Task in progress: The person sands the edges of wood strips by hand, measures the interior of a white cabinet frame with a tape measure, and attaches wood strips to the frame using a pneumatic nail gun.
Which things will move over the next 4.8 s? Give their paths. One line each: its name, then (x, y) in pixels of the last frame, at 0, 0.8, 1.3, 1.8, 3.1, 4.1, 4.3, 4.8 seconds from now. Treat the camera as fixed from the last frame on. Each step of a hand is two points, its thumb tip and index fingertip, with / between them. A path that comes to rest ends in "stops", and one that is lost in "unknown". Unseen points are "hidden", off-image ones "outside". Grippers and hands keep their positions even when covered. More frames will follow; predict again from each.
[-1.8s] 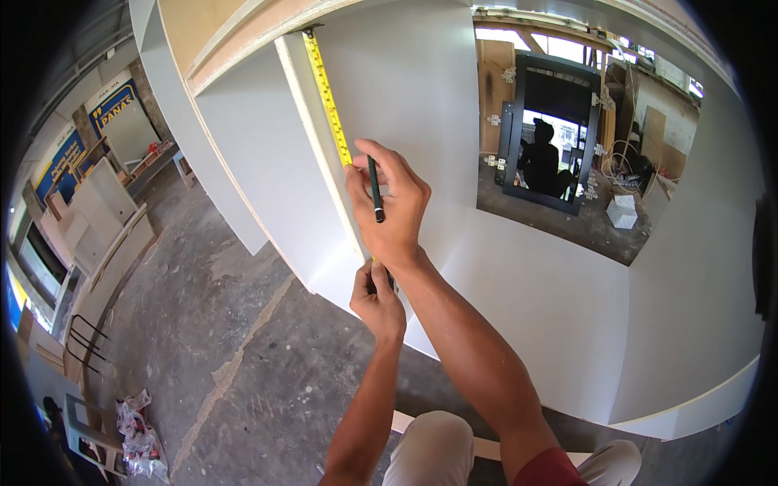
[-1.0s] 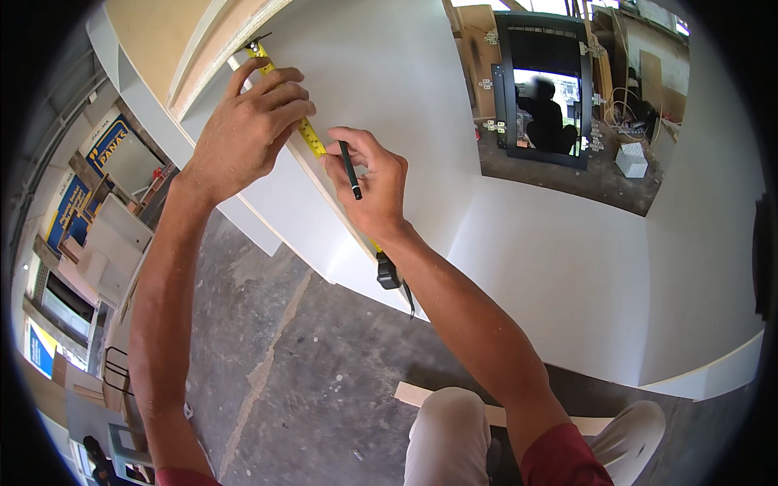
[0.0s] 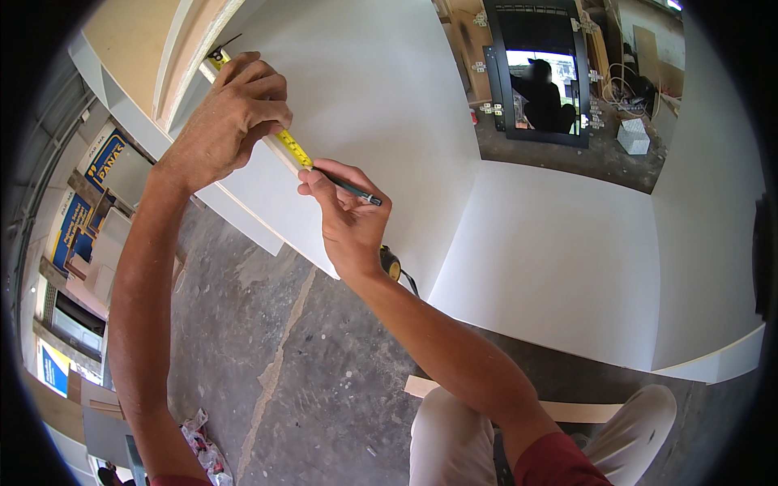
yellow tape measure with black case: (389, 264) (391, 263) (391, 262) (393, 261) (490, 293) (504, 280) (505, 280) (511, 280)
dark pen: (348, 186) (338, 183) (339, 181) (341, 180) (581, 285) (626, 430) (608, 482) hidden
left hand: (274, 128)/(276, 124) (274, 129)/(278, 126) (274, 128)/(279, 125) (273, 127)/(278, 125) (445, 177)/(454, 185) (490, 280)/(499, 259) (493, 301)/(503, 289) unknown
right hand: (313, 174)/(314, 163) (306, 170)/(306, 159) (307, 169)/(306, 159) (306, 168)/(305, 160) (572, 297)/(570, 306) (619, 434)/(612, 442) outside unknown

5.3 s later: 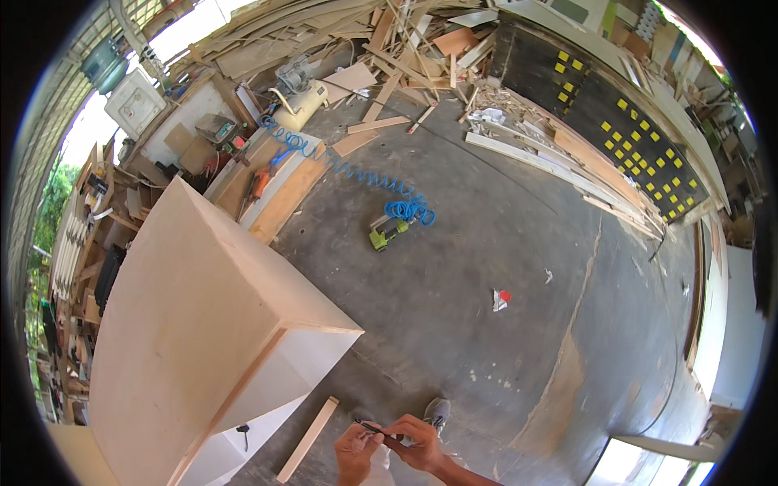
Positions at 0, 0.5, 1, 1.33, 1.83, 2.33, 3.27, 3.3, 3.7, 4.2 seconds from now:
dark pen: (377, 430) (377, 368) (414, 345) (449, 341) (472, 465) outside (325, 451) (324, 449) (303, 424) (303, 424)
green pneumatic nail gun: (388, 232) (388, 232) (388, 232) (390, 238) (450, 317) (392, 429) (375, 364) (375, 364) hidden hidden
left hand: (378, 436)/(375, 430) (380, 378)/(375, 376) (424, 352)/(421, 355) (460, 343)/(456, 347) (484, 464)/(480, 466) outside (312, 422)/(310, 419) (313, 421)/(310, 418) (319, 431)/(308, 423) (309, 449)/(298, 441)
right hand: (383, 440)/(385, 430) (435, 324)/(437, 327) (400, 248)/(392, 240) (416, 249)/(408, 245) (466, 303)/(453, 297) (416, 412)/(407, 401) (397, 369)/(396, 361) (395, 370)/(394, 362) (387, 378)/(385, 370) (340, 384)/(335, 381)

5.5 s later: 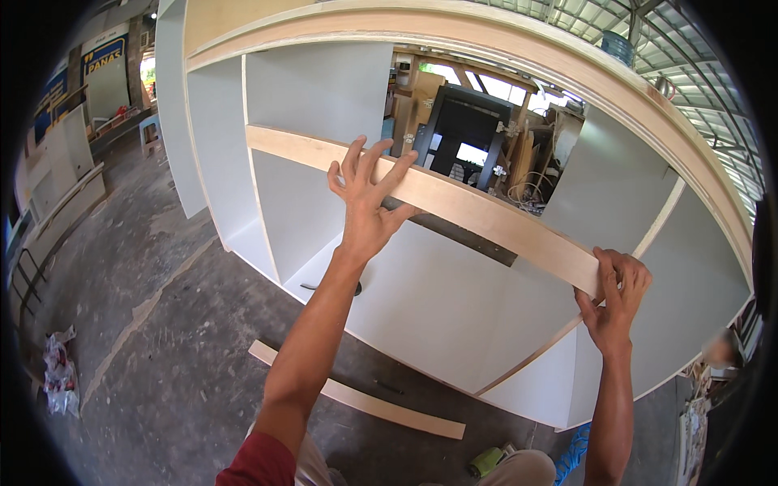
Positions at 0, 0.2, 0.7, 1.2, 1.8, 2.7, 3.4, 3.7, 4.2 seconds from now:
light wood strip: (435, 194) (435, 193) (438, 193) (436, 191) (423, 189) (463, 206) (464, 210) (482, 215) (484, 218)
left hand: (418, 210)/(417, 159) (423, 209)/(421, 159) (423, 209)/(416, 154) (334, 151)/(336, 144) (337, 158)/(331, 148) (322, 158)/(324, 148) (320, 156)/(325, 146) (391, 158)/(397, 159) (410, 159)/(407, 162)
right hand: (584, 291)/(598, 251) (586, 289)/(601, 249) (587, 286)/(600, 247) (584, 283)/(602, 245) (586, 285)/(603, 249) (590, 297)/(614, 259) (589, 289)/(609, 271) (591, 290)/(610, 270) (585, 296)/(620, 267)

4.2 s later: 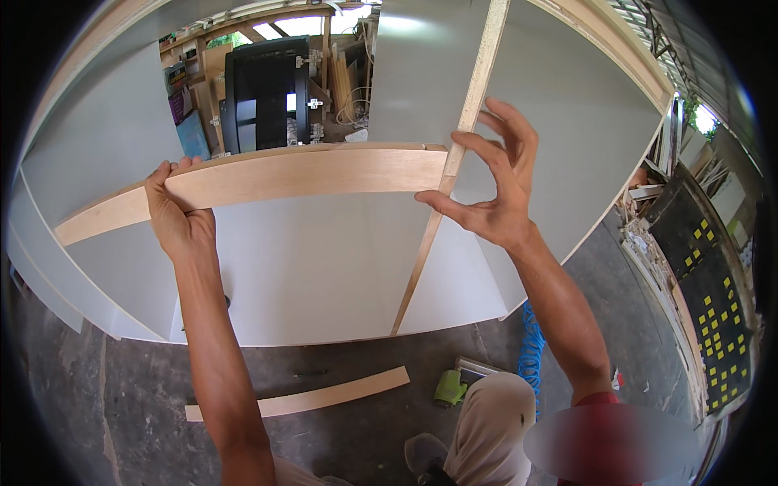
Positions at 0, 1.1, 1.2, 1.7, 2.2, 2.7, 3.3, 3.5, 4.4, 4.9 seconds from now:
right hand: (425, 193)/(453, 138) (431, 188)/(439, 158) (433, 187)/(439, 157) (434, 187)/(442, 157) (446, 183)/(454, 173) (448, 177)/(456, 171) (447, 175)/(456, 169) (455, 155)/(466, 157) (471, 207)/(478, 200) (476, 420)/(481, 410)

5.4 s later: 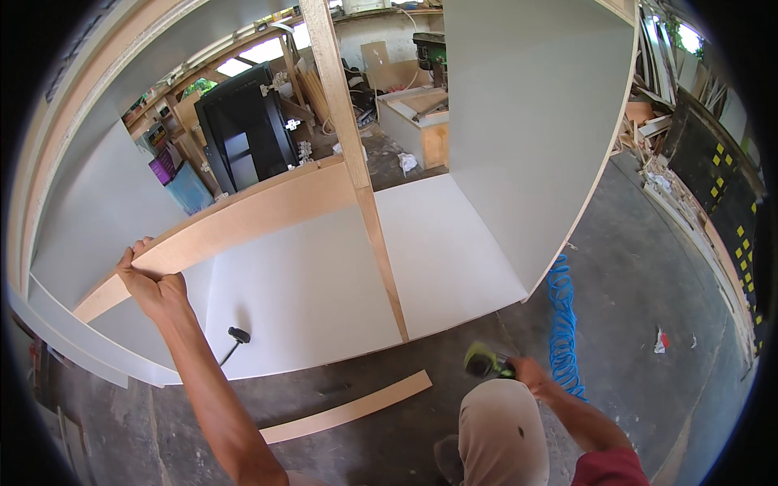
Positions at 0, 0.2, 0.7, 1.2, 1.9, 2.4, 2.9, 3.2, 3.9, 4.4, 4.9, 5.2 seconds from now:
green pneumatic nail gun: (491, 363) (510, 320) (537, 227) (545, 215) (492, 234) (473, 248) (464, 260) (460, 266) (459, 251) (464, 244) (409, 258) (394, 259)
right hand: (502, 382)/(508, 366) (511, 342)/(511, 329) (549, 251)/(502, 226) (573, 211)/(515, 205) (540, 226)/(477, 223) (534, 232)/(463, 226) (536, 232)/(471, 224) (534, 231)/(470, 224) (535, 216)/(476, 225) (536, 216)/(476, 228) (543, 215)/(476, 226) (546, 213)/(479, 222)

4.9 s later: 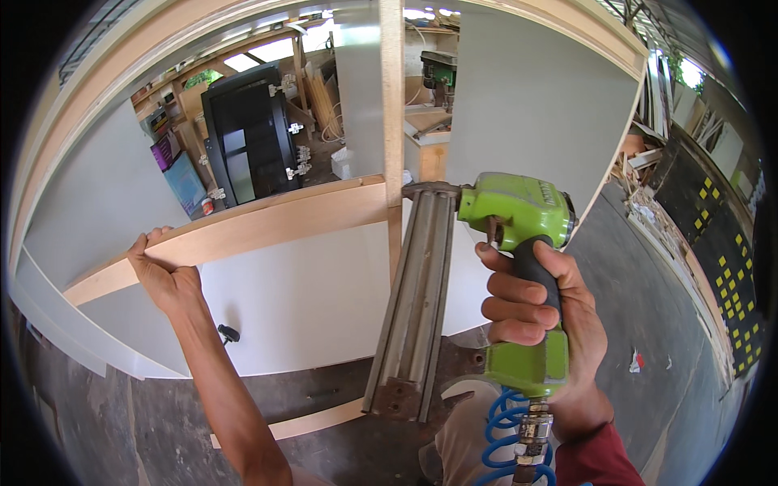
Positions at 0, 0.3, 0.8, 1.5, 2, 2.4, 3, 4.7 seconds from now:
green pneumatic nail gun: (498, 270) (501, 268) (497, 270) (499, 267) (490, 287) stops
right hand: (547, 244)/(496, 249) (549, 242)/(499, 246) (550, 244)/(500, 247) (544, 246)/(498, 251) (534, 263)/(489, 269) (531, 267)/(485, 267) (528, 272)/(480, 271) (534, 270)/(488, 269)

